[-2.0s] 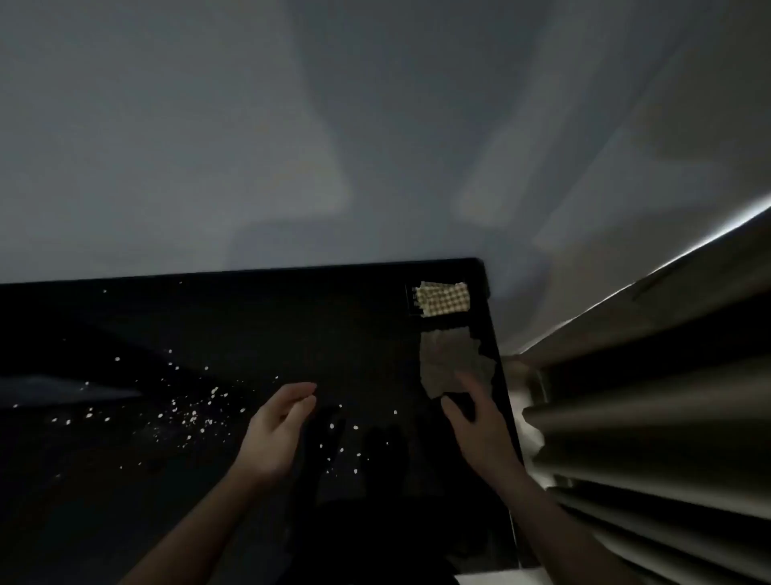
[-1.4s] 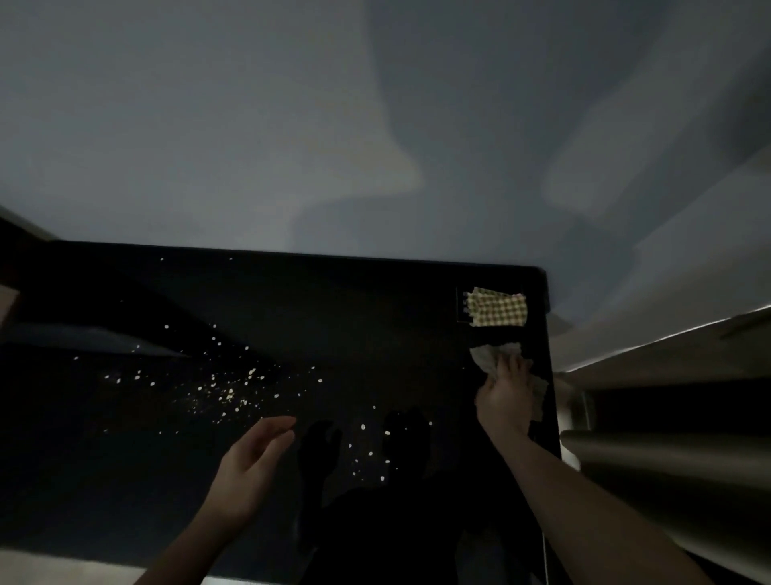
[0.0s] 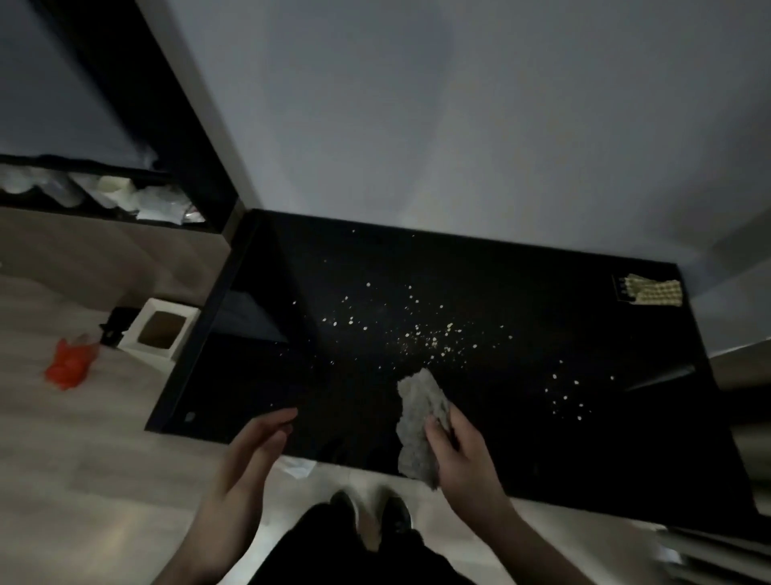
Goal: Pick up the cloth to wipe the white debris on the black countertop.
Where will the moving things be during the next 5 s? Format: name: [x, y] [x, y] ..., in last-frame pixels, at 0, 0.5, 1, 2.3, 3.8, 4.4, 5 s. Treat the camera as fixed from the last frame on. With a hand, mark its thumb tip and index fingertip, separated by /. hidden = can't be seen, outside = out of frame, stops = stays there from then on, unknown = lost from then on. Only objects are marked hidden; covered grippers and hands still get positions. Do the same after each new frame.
gray cleaning cloth: [422, 427] [301, 393] [123, 396] [213, 305] [186, 446] [265, 394] [240, 421]
black square trash bin: hidden [180, 362] [180, 362] [214, 371] [110, 487] [156, 503] [214, 503]
left hand: [292, 431]/[301, 414] [155, 371]/[185, 358] [57, 341]/[73, 336] [196, 374]/[193, 380] [54, 499]/[54, 507] [102, 514]/[98, 519] [166, 528]/[161, 531]
right hand: [428, 421]/[418, 397] [316, 389]/[308, 366] [151, 393]/[154, 371] [208, 316]/[226, 295] [201, 457]/[198, 443] [277, 405]/[285, 384] [247, 448]/[235, 420]

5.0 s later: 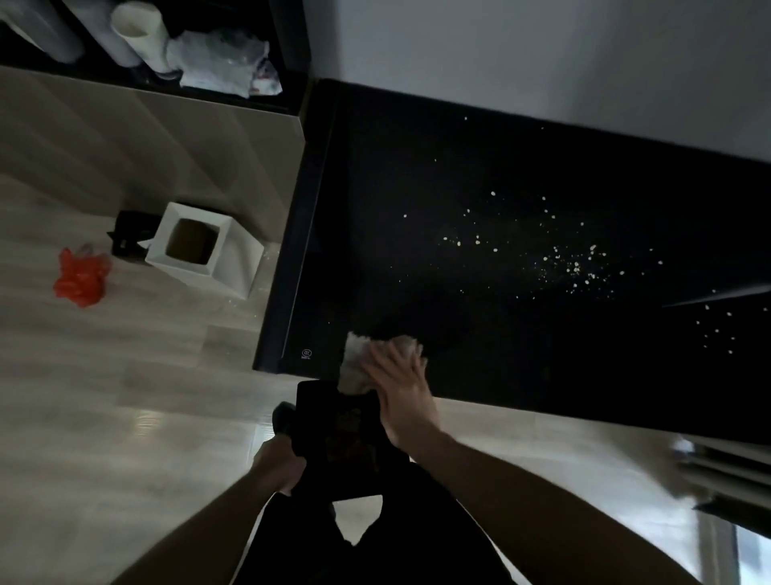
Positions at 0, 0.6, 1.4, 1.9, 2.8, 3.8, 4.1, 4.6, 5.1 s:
gray cleaning cloth: [376, 361] [355, 272] [419, 251] [397, 236] [316, 267] [477, 233] [427, 306] [434, 367] [514, 304]
black square trash bin: [342, 439] [349, 424] [355, 429] [357, 428] [352, 421] [374, 426] [381, 427] [387, 435] [382, 436]
left hand: [296, 465]/[290, 467] [295, 445]/[291, 446] [301, 454]/[298, 455] [299, 452]/[300, 453] [300, 448]/[294, 451] [317, 444]/[318, 444] [323, 446]/[328, 448] [330, 443]/[335, 451] [322, 437]/[330, 442]
right hand: [381, 387]/[361, 357] [355, 292]/[346, 268] [442, 268]/[426, 241] [402, 260]/[391, 234] [320, 287]/[301, 259] [480, 255]/[472, 226] [437, 337]/[416, 305] [457, 392]/[441, 359] [504, 331]/[506, 295]

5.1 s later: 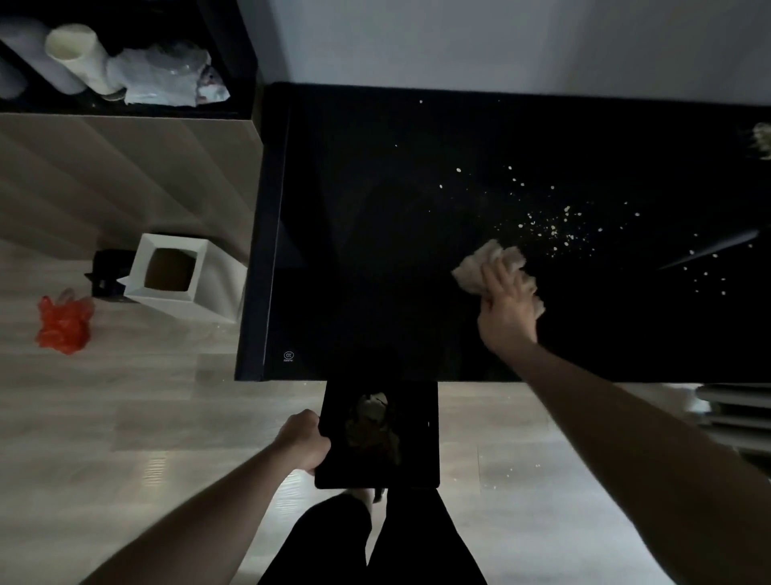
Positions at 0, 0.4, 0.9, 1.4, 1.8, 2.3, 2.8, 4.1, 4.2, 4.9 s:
gray cleaning cloth: [495, 275] [388, 387] [538, 291] [400, 331] [403, 308] [441, 297] [490, 139] [445, 188] [454, 148] [395, 174]
black square trash bin: [379, 432] [365, 436] [395, 430] [407, 425] [402, 430] [402, 428] [403, 418] [399, 414] [399, 412] [403, 405]
left hand: [317, 442]/[325, 446] [310, 445]/[313, 442] [333, 450]/[337, 455] [361, 460]/[360, 469] [349, 465]/[344, 471] [346, 461]/[342, 470] [353, 460]/[354, 466] [344, 445]/[343, 450] [345, 443]/[343, 450] [355, 442]/[356, 446]
right hand: [489, 304]/[486, 268] [415, 405]/[386, 375] [538, 332]/[532, 284] [430, 346]/[402, 318] [410, 337]/[387, 309] [465, 307]/[439, 284] [493, 154]/[487, 132] [468, 205]/[446, 176] [475, 162]/[460, 136] [407, 195]/[384, 181]

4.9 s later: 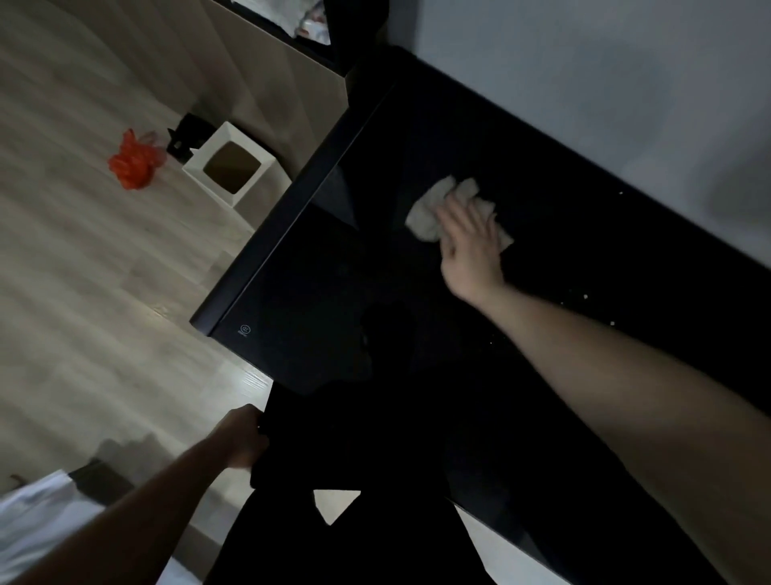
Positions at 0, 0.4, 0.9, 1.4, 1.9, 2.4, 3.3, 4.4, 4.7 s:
gray cleaning cloth: [453, 213] [362, 434] [539, 306] [356, 450] [593, 411] [486, 423] [594, 319] [574, 282] [450, 373]
black square trash bin: [323, 434] [341, 461] [352, 459] [338, 480] [342, 489] [361, 499] [406, 505] [391, 497] [388, 497]
left hand: [260, 439]/[256, 446] [279, 454]/[274, 460] [292, 458]/[288, 467] [286, 466]/[284, 472] [276, 478]/[281, 489] [299, 485]/[298, 495] [344, 510]/[344, 520] [330, 498]/[327, 509] [328, 503]/[325, 513]
right hand: [451, 242]/[439, 213] [371, 457]/[340, 429] [536, 334]/[537, 303] [364, 479]/[341, 443] [595, 449]/[608, 406] [471, 467]/[473, 415] [578, 348]/[587, 310] [564, 304]/[561, 268] [452, 409]/[430, 371]

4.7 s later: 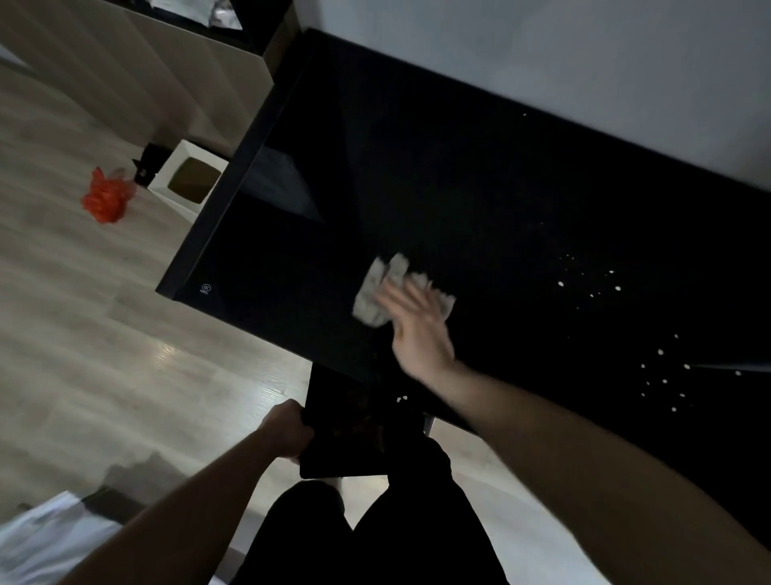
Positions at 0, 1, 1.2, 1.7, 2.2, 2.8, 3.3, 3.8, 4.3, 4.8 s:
gray cleaning cloth: [395, 292] [540, 310] [459, 375] [575, 277] [588, 255] [394, 429] [573, 212] [499, 307] [483, 471] [747, 410]
black square trash bin: [363, 421] [391, 439] [397, 443] [410, 437] [423, 436] [404, 445] [408, 442] [421, 450] [424, 466] [463, 485]
left hand: [306, 434]/[304, 441] [331, 434]/[333, 441] [339, 438]/[338, 443] [353, 441]/[353, 448] [366, 445]/[368, 454] [351, 452]/[348, 458] [348, 444]/[350, 450] [363, 448]/[365, 455] [375, 473]/[376, 475] [402, 487]/[404, 495]
right hand: [403, 324]/[378, 293] [531, 347]/[536, 308] [465, 414]/[447, 372] [593, 319]/[585, 271] [572, 285]/[580, 249] [422, 453]/[390, 423] [580, 236]/[580, 204] [505, 343]/[491, 309] [505, 509]/[491, 462] [736, 437]/[747, 394]

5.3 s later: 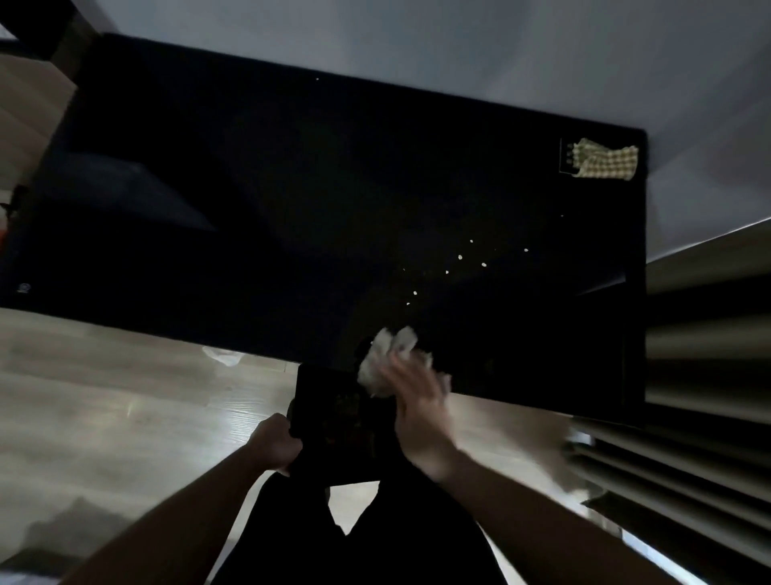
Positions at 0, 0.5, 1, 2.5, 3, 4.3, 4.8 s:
gray cleaning cloth: [396, 363] [446, 282] [411, 306] [376, 382] [479, 198] [596, 210] [406, 359]
black square trash bin: [345, 426] [369, 420] [368, 420] [370, 420] [366, 413] [368, 420] [372, 417]
left hand: [291, 448]/[292, 457] [311, 446]/[316, 449] [313, 444]/[311, 449] [324, 436]/[320, 440] [313, 435]/[310, 435] [314, 438]/[318, 445] [324, 433]/[324, 435]
right hand: [402, 400]/[381, 365] [464, 304]/[451, 275] [412, 339]/[397, 309] [408, 398]/[374, 376] [475, 222]/[477, 195] [581, 236]/[591, 207] [434, 386]/[399, 359]

